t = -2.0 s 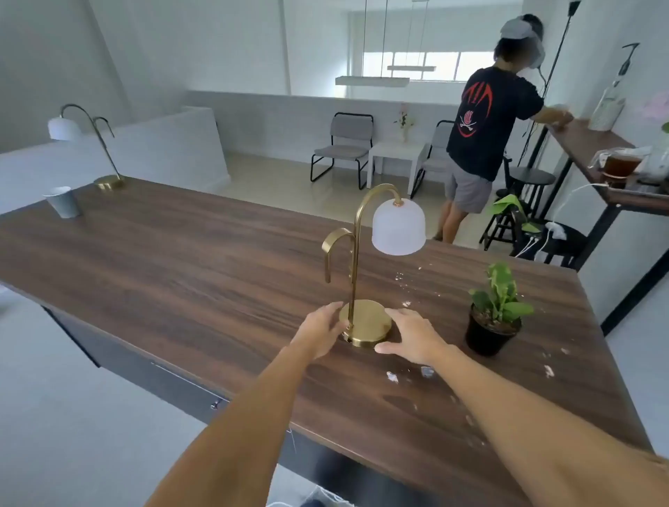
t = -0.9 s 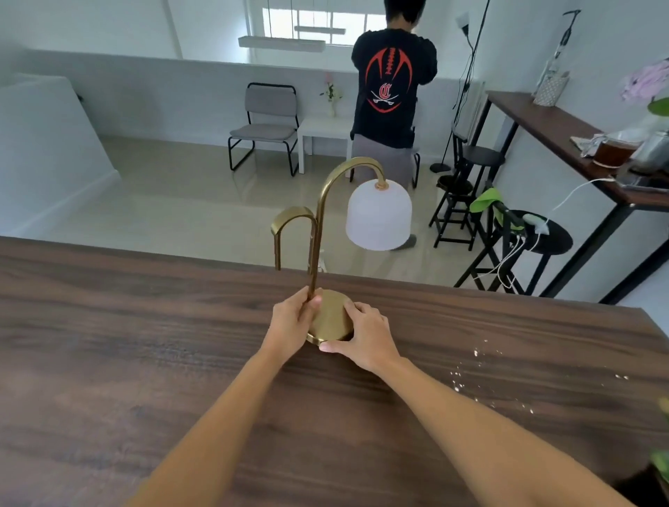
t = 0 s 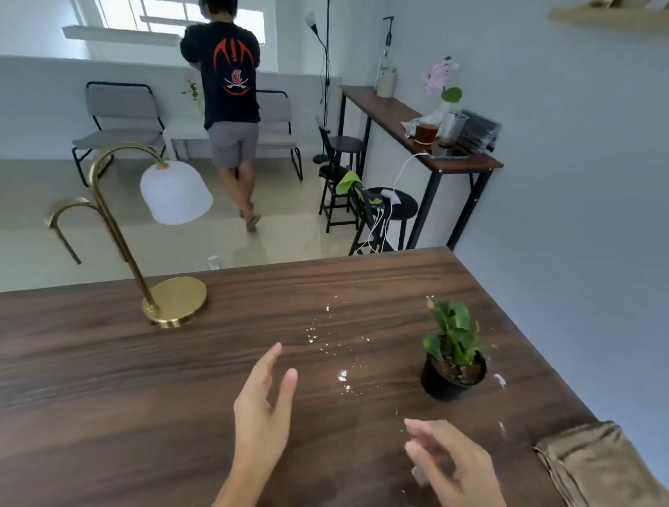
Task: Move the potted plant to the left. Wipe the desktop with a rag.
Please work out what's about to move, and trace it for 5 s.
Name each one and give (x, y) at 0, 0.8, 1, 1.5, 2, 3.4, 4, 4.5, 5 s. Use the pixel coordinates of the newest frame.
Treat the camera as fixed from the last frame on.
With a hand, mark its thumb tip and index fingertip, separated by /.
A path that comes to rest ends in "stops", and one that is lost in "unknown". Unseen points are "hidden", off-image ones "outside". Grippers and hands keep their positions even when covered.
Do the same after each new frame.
small green plant in black pot: (454, 355) (343, 338) (226, 342) (148, 337) stops
folded brown rag: (601, 468) (601, 468) (601, 468) (601, 468) (601, 468) (416, 469) (444, 471) (552, 438) (588, 447)
left hand: (295, 375)/(284, 345) (346, 377)/(326, 350) (216, 374)/(202, 355) (139, 376)/(113, 366) outside outside outside outside outside
right hand: (406, 450)/(402, 431) (370, 370)/(368, 340) (257, 364)/(253, 343) (179, 374)/(195, 344) (571, 470)/(555, 421) outside/(384, 445) (415, 495)/(411, 440) (520, 434)/(526, 399) (588, 458)/(570, 422)

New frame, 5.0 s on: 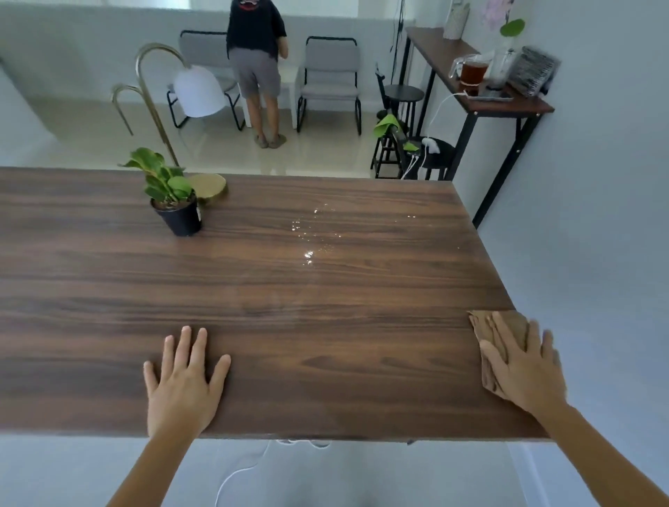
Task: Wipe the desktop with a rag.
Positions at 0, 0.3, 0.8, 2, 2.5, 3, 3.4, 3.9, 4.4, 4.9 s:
folded brown rag: (510, 350) (373, 353) (409, 247) (381, 309) (296, 215) (297, 218) (334, 293) (278, 225) (444, 227) (446, 253)
left hand: (223, 358)/(199, 330) (210, 340)/(194, 325) (184, 268)/(161, 255) (182, 254)/(163, 246) (182, 251)/(160, 239) (182, 250)/(160, 240) (181, 251)/(159, 239) (241, 209)/(237, 191) (300, 217)/(277, 203) (300, 218)/(276, 203)
right hand: (490, 342)/(498, 326) (329, 358)/(333, 326) (342, 213)/(364, 206) (306, 273)/(305, 253) (242, 197)/(243, 185) (237, 193)/(241, 179) (258, 253)/(260, 240) (246, 200)/(248, 187) (412, 192)/(421, 183) (402, 204)/(417, 187)

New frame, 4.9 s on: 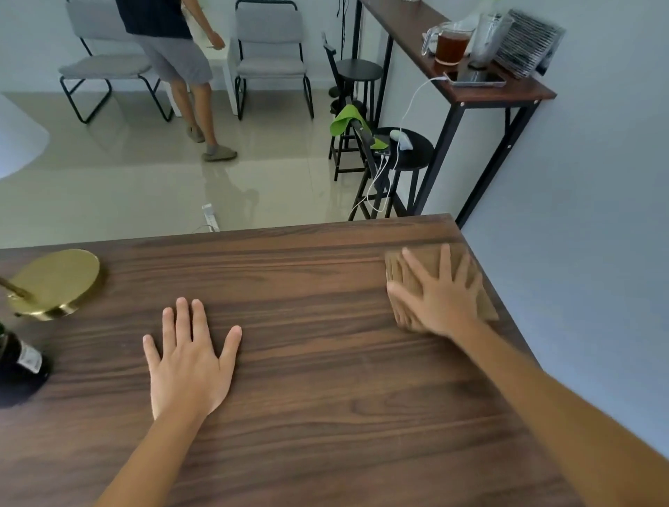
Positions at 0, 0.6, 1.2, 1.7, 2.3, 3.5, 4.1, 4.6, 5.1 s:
folded brown rag: (439, 287) (527, 415) (349, 241) (405, 301) (173, 277) (280, 501) outside outside outside
left hand: (232, 328)/(189, 301) (233, 329)/(191, 301) (231, 326)/(190, 298) (29, 469)/(43, 421) outside outside outside outside outside
right hand: (394, 279)/(411, 242) (490, 408)/(504, 357) (315, 231)/(325, 212) (366, 301)/(375, 263) (127, 288)/(127, 262) (200, 498)/(255, 419) outside outside outside

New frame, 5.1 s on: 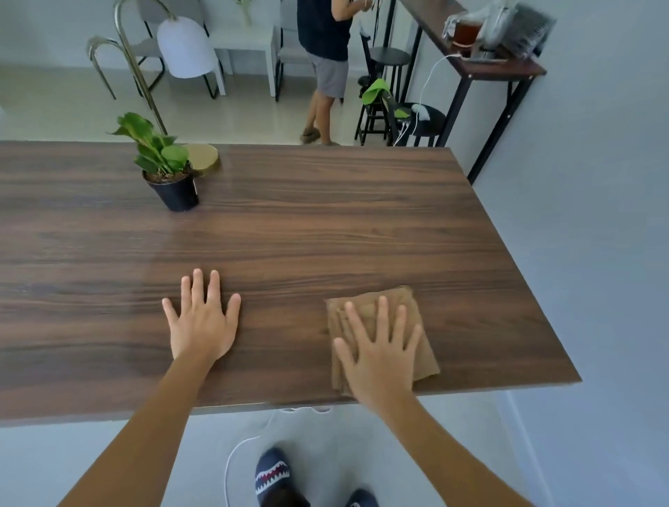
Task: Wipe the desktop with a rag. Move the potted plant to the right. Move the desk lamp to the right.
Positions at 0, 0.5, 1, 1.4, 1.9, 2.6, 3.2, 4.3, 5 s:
brass desk lamp with white shade: (141, 84) (141, 84) (141, 84) (141, 84) (141, 84) (141, 84) (141, 84) (145, 86) (158, 89)
small green plant in black pot: (166, 167) (166, 167) (166, 167) (166, 167) (166, 167) (232, 147) (428, 141) (453, 152) (453, 152)
folded brown rag: (379, 340) (463, 263) (434, 323) (513, 342) (455, 294) (455, 294) hidden hidden hidden
left hand: (233, 295)/(212, 273) (234, 295)/(212, 271) (234, 296)/(212, 273) (237, 293)/(212, 270) (140, 204)/(133, 200) (213, 156)/(206, 144) (421, 140)/(414, 131) (209, 164)/(190, 153) (195, 172)/(183, 164)
right hand: (341, 340)/(354, 309) (430, 248)/(449, 232) (395, 336)/(402, 295) (453, 331)/(468, 290) (224, 206)/(222, 199) (247, 160)/(252, 145) (444, 147)/(451, 137) (261, 146)/(256, 151) (215, 187)/(213, 181)

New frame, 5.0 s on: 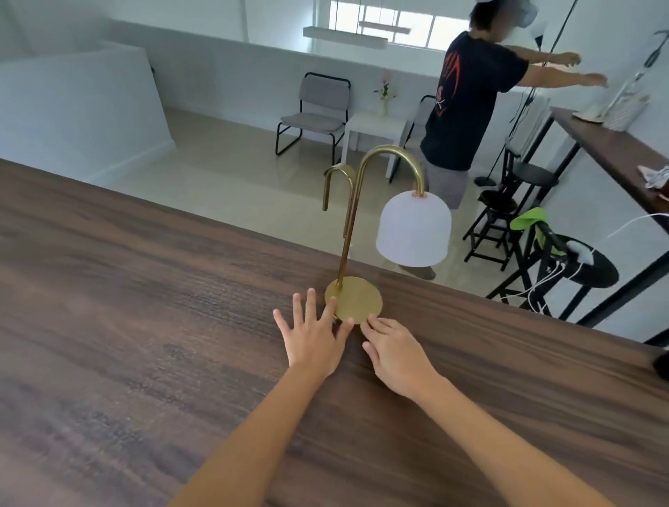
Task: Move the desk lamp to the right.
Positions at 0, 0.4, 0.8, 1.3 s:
brass desk lamp with white shade: (350, 228) (358, 232) (476, 267) outside
left hand: (349, 317)/(332, 295) (357, 318)/(336, 294) (433, 342)/(420, 306) (596, 370)/(577, 331)
right hand: (365, 342)/(360, 326) (373, 305)/(376, 286) (458, 347)/(464, 323) (619, 379)/(627, 360)

